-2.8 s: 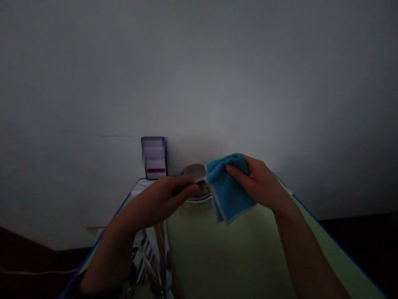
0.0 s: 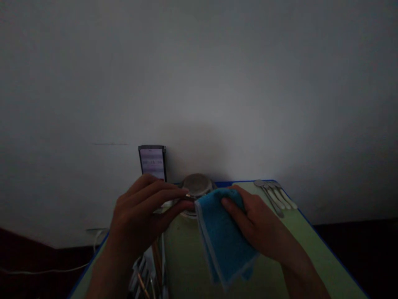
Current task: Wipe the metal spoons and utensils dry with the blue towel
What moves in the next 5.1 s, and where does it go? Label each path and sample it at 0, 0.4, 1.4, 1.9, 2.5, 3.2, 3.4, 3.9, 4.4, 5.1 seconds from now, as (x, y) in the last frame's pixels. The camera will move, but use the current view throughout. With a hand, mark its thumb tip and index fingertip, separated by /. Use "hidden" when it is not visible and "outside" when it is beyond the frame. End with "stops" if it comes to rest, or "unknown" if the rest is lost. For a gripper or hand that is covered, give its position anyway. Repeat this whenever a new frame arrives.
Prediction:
blue towel: (224, 234) (227, 234) (224, 219) (235, 223) (233, 184) (228, 195) (230, 198) (235, 197) (237, 183) (256, 175)
small metal spoon: (192, 197) (194, 195) (194, 198) (204, 195) (204, 201) (204, 205) (205, 206) (209, 208) (213, 202) (214, 197)
left hand: (190, 205)/(190, 196) (182, 201)/(183, 191) (187, 206)/(188, 199) (185, 204)/(186, 201) (191, 207)/(189, 223) (197, 208)/(191, 225) (196, 209)/(190, 226) (197, 211)/(191, 228) (207, 206)/(202, 221) (201, 204)/(199, 220)
right hand: (225, 200)/(222, 203) (229, 210)/(220, 193) (230, 199)/(221, 193) (235, 198)/(222, 187) (237, 187)/(229, 169) (218, 200)/(220, 182) (220, 198)/(221, 187) (230, 188)/(226, 188) (225, 188)/(232, 168) (257, 172)/(252, 163)

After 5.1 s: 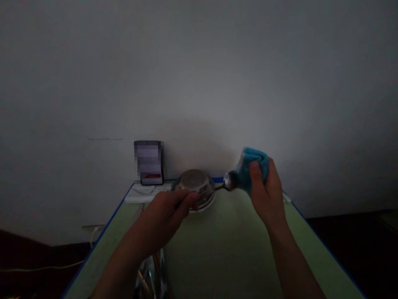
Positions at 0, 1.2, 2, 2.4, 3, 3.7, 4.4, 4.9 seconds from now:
blue towel: (251, 168) (218, 184) (219, 176) (222, 180) (240, 184) (212, 228) (223, 265) (223, 265)
small metal spoon: (210, 190) (200, 196) (203, 199) (199, 197) (206, 197) (186, 182) (237, 192) (268, 196)
left hand: (197, 196)/(195, 212) (195, 198)/(193, 213) (201, 202)/(199, 214) (195, 201)/(195, 213) (192, 204)/(194, 216) (176, 195)/(178, 201) (229, 220)/(227, 226) (237, 236)/(235, 237)
right hand: (253, 165)/(248, 156) (222, 185)/(216, 162) (211, 186)/(210, 168) (211, 184)/(219, 164) (235, 172)/(229, 167) (209, 225)/(201, 205) (237, 175)/(235, 186) (260, 190)/(259, 185)

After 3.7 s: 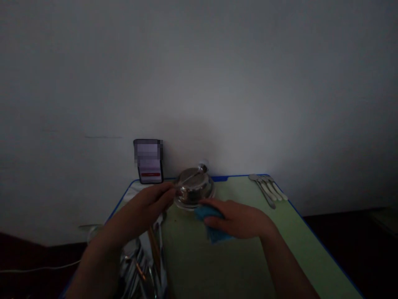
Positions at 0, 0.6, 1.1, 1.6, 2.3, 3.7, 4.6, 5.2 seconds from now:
blue towel: (213, 223) (223, 258) stops
small metal spoon: (187, 179) (235, 188) (265, 193) (264, 192) (262, 190) (261, 196) stops
long metal spoon: hidden hidden (162, 243) (162, 243) (162, 243) (162, 243) (156, 254) (150, 266)
left hand: (178, 191)/(179, 198) (229, 216)/(227, 222) (236, 232)/(234, 232) (239, 241)/(235, 241) (238, 244)/(233, 245) (138, 244)/(133, 240) unknown
right hand: (209, 220)/(201, 202) (237, 173)/(234, 184) (258, 188)/(257, 184) unknown

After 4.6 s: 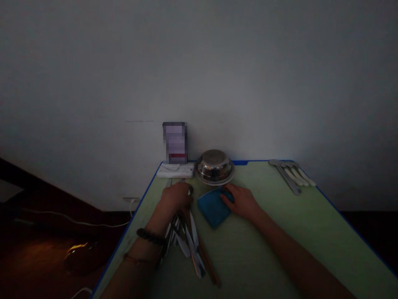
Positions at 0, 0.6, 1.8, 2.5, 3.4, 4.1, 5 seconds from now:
blue towel: (215, 207) (215, 207) (260, 214) (262, 217) (264, 215) (264, 214) (255, 210)
long metal spoon: (192, 205) (191, 208) (190, 190) (186, 208) (196, 213) (197, 215) (197, 205)
right hand: (222, 196)/(223, 191) (223, 198)/(223, 194) (241, 194)/(234, 186) (240, 193)/(240, 193) (243, 192)/(244, 193) (245, 188)/(249, 192) (243, 207)/(248, 201)

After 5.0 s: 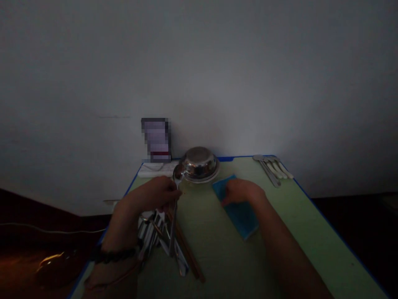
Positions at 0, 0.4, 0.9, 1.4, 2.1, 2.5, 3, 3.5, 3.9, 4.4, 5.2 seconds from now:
blue towel: (237, 208) (243, 206) (229, 162) (214, 150) (219, 146) (233, 141) (246, 132) (248, 142) (251, 141) (251, 145) (232, 147)
long metal spoon: (175, 208) (186, 214) (202, 200) (195, 195) (201, 185) (216, 185) (208, 163) (215, 164) (212, 165) (217, 166) (214, 175)
left hand: (184, 193)/(174, 205) (196, 193)/(189, 205) (213, 185)/(210, 197) (207, 174)/(211, 182) (215, 171)/(212, 186) (225, 186)/(224, 200) (208, 168)/(207, 186) (212, 171)/(211, 189) (210, 171)/(209, 189) (215, 171)/(213, 192) (220, 178)/(218, 196)
right hand: (225, 205)/(230, 199) (234, 189)/(237, 194) (238, 157)/(236, 157) (230, 157)/(225, 158) (224, 150)/(229, 152) (244, 137)/(236, 139) (259, 131)/(248, 126) (257, 137)/(252, 128) (268, 133)/(256, 124) (256, 132)/(245, 129) (247, 134)/(234, 136)

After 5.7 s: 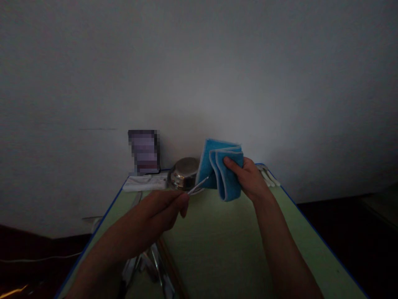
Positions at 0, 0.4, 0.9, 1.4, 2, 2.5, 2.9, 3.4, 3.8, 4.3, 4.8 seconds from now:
blue towel: (221, 168) (215, 170) (219, 167) (236, 186) (232, 190) (239, 173) (241, 179) (239, 204) (243, 201) (248, 208) (245, 211)
long metal spoon: (193, 190) (195, 186) (191, 191) (192, 175) (193, 188) (190, 173) (193, 181) (198, 193) (197, 182) (200, 198) (198, 200)
left hand: (188, 200)/(184, 218) (195, 196)/(189, 215) (189, 203)/(184, 220) (155, 172)/(162, 172) (185, 195)/(182, 196) (168, 186)/(165, 185) (180, 198)/(182, 183) (188, 200)/(189, 193) (178, 185)/(176, 175) (161, 205)/(176, 193) (175, 203)/(171, 221)
right hand: (227, 159)/(222, 162) (218, 163)/(216, 158) (224, 156)/(220, 162) (229, 176)/(228, 175) (225, 188)/(225, 181) (240, 162)/(238, 156) (239, 166)/(236, 161) (232, 197)/(227, 191) (233, 193)/(232, 191) (239, 199)/(235, 197) (231, 203)/(232, 204)

